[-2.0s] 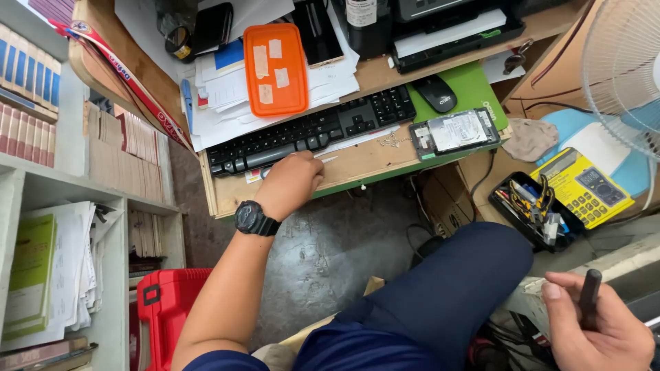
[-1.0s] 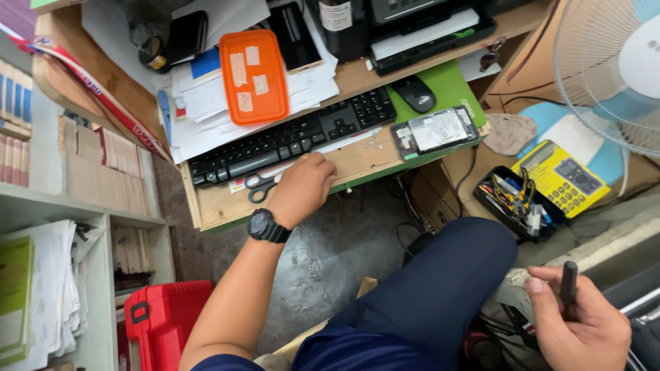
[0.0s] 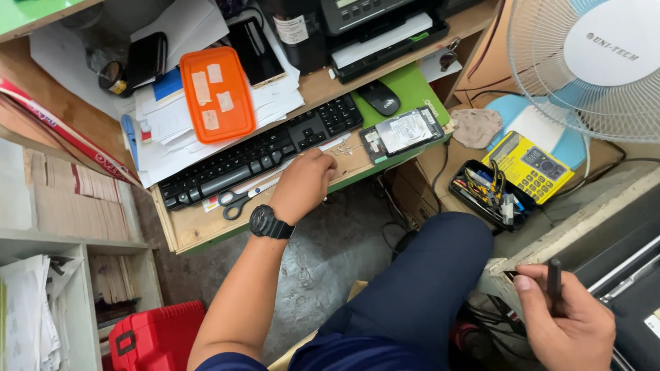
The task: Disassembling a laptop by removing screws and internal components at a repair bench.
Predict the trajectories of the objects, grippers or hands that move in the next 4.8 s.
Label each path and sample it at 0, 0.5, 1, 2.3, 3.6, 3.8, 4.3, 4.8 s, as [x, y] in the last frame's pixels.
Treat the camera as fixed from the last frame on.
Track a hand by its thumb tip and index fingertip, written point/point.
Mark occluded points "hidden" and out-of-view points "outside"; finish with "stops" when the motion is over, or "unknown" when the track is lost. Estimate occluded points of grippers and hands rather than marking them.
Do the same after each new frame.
black precision screwdriver: [554, 285] [612, 322] outside [602, 320] [595, 316] stops
left hand: [329, 171]/[333, 173] [347, 168]/[353, 168] [413, 185]/[419, 183] [318, 156]/[316, 159] [309, 159]/[315, 156] [313, 156]/[316, 147] [341, 170]/[341, 175] [335, 168]/[331, 171]
right hand: [525, 276]/[522, 272] [575, 306]/[570, 298] outside [568, 303]/[562, 298] [562, 300]/[553, 296] [561, 299]/[552, 297] stops

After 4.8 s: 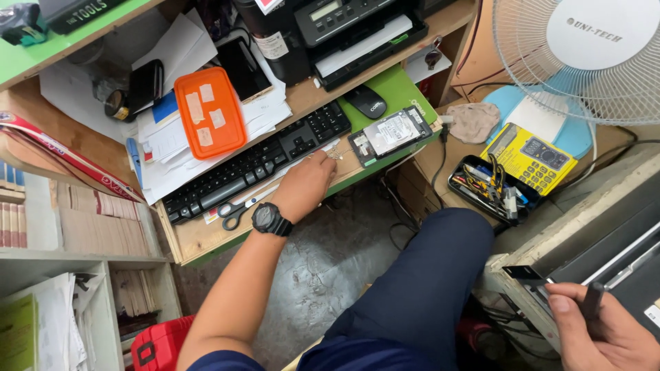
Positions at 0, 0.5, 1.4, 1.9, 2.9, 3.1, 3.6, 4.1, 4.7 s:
black precision screwdriver: [591, 306] [587, 307] [584, 308] [583, 305] [575, 303] [574, 302] stops
left hand: [331, 173]/[327, 177] [307, 174]/[314, 168] [301, 170]/[308, 164] [311, 170]/[310, 166] [300, 171]/[301, 167] [302, 168]/[303, 165] [302, 174]/[303, 170] [303, 171]/[301, 164] [299, 174]/[304, 168]
right hand: [554, 291]/[547, 293] [554, 294]/[546, 290] [551, 293]/[544, 291] [550, 290]/[543, 289] [543, 290]/[535, 284] [542, 290]/[535, 285] [542, 291]/[534, 287] stops

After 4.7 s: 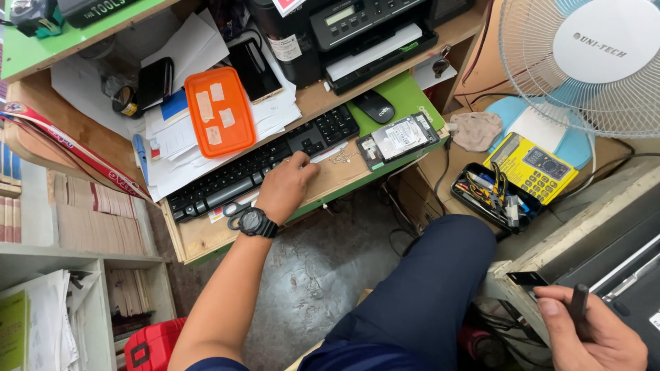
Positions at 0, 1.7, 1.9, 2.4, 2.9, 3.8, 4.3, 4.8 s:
black precision screwdriver: [577, 307] hidden outside outside outside outside outside outside
left hand: [305, 176]/[310, 170] [633, 243]/outside outside [653, 277]/outside [643, 278]/outside outside outside outside
right hand: [547, 296]/[537, 293] outside outside outside outside outside outside outside

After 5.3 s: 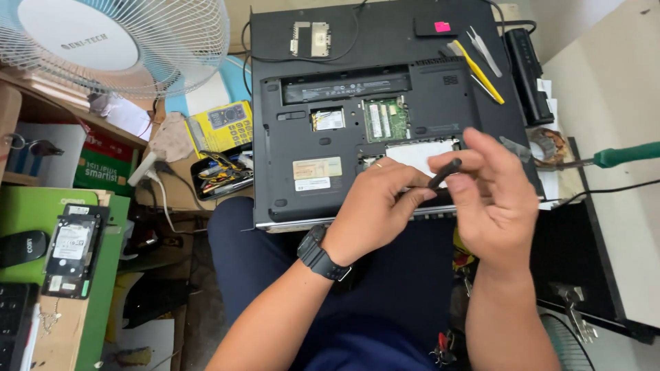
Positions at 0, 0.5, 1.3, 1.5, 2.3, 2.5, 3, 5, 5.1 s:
black precision screwdriver: [439, 177] [441, 185] [444, 182] [456, 177] [421, 159] [387, 162] [454, 168] hidden hidden
left hand: [430, 192]/[429, 195] [421, 214]/[421, 188] [414, 207]/[415, 190] [415, 206]/[416, 190] [274, 211]/[279, 200] [228, 229]/[232, 218] [342, 218]/[348, 210] [53, 365]/[54, 360] [51, 363]/[55, 357]
right hand: [450, 176]/[449, 156] [424, 188]/[430, 170] [432, 190]/[435, 172] [440, 185]/[446, 160] [405, 166]/[416, 138] [376, 168]/[383, 144] [427, 179]/[439, 155] unknown

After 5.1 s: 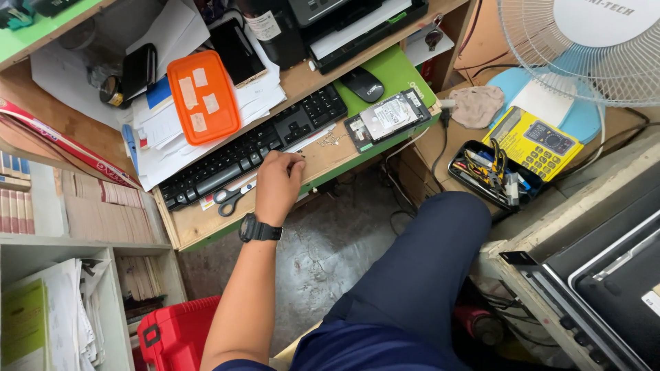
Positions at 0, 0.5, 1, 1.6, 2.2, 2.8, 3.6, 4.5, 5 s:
left hand: [299, 162]/[300, 161] [298, 160]/[299, 159] [364, 175]/[365, 176] outside outside outside outside outside outside

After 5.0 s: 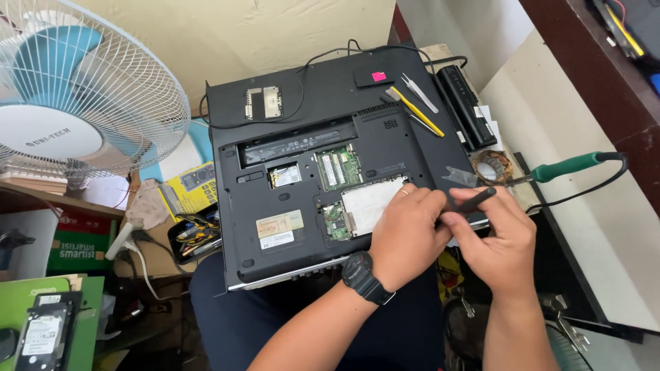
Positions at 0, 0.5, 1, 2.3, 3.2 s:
black precision screwdriver: [466, 206] [468, 207] [472, 208] [479, 209] [510, 205]
right hand: [448, 207]/[456, 188] [451, 214]/[466, 186] [454, 212]/[462, 191] [456, 215]/[464, 196] [482, 214]/[497, 188]

